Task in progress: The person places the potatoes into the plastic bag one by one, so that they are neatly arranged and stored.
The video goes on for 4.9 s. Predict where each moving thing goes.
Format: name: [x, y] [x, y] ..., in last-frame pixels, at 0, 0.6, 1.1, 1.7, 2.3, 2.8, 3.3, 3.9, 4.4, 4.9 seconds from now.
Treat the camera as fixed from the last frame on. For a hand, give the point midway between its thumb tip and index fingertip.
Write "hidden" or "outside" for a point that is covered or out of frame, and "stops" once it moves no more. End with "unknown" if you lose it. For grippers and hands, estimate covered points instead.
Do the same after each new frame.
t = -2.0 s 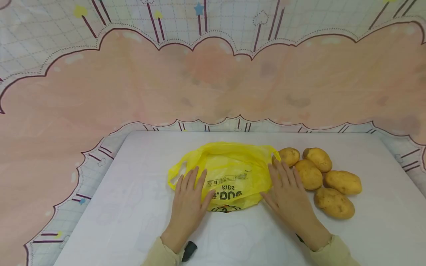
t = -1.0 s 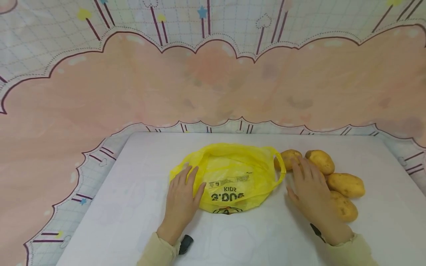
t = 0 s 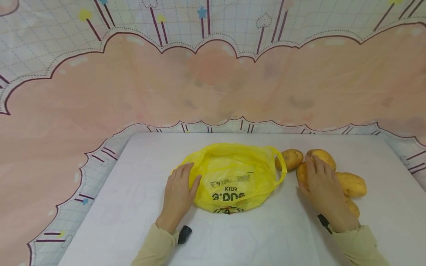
yellow potato: [308, 176] [308, 176] [309, 177] [308, 176] [308, 175] [306, 174] [307, 172] [306, 169] [304, 166] [296, 161]
right hand: [298, 170] [298, 173] [299, 176] [299, 175] [299, 174] [297, 173] [298, 172] [296, 167] [296, 166] [287, 163]

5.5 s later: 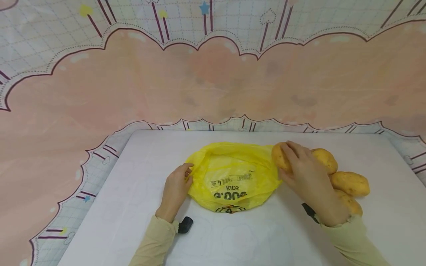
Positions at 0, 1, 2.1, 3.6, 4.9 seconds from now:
yellow potato: [284, 157] [259, 159] [235, 164] [220, 165] [215, 162]
right hand: [277, 158] [251, 160] [228, 164] [211, 165] [206, 162]

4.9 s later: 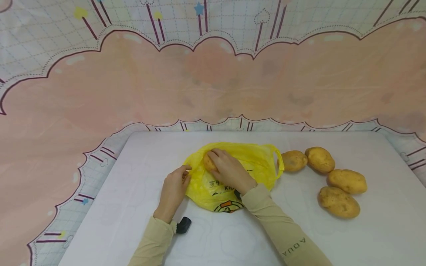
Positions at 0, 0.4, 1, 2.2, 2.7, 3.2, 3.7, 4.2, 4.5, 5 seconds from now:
right hand: [204, 162] [203, 161] [203, 160] [212, 159] [218, 160] [227, 162] [235, 161] [245, 159] [249, 158] [258, 157]

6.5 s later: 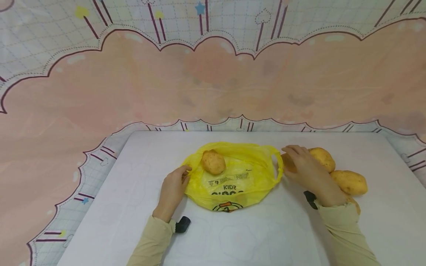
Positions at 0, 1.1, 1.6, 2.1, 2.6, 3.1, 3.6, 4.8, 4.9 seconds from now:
yellow potato: [294, 161] [294, 161] [293, 160] [291, 155] [293, 149] [288, 149] [276, 151] [253, 153] [251, 154]
right hand: [279, 159] [280, 163] [278, 161] [279, 156] [284, 149] [278, 147] [267, 150] [242, 153] [240, 154]

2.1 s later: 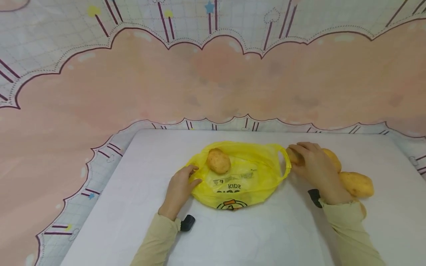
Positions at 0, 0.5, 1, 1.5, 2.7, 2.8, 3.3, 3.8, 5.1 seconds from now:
yellow potato: [298, 155] [299, 149] [294, 148] [283, 149] [258, 152] [256, 154] [247, 157] [244, 159] [241, 156]
right hand: [285, 157] [290, 149] [284, 147] [272, 150] [248, 153] [245, 154] [237, 157] [233, 158] [231, 153]

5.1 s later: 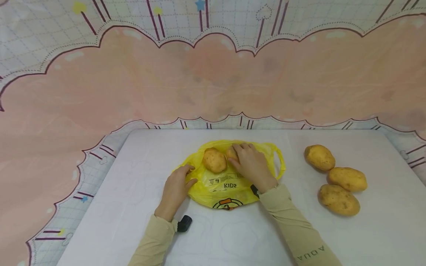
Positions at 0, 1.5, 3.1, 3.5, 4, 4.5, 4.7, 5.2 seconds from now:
right hand: [226, 152] [225, 150] [249, 147] [255, 147] [263, 145] [272, 143] [276, 143] [284, 144]

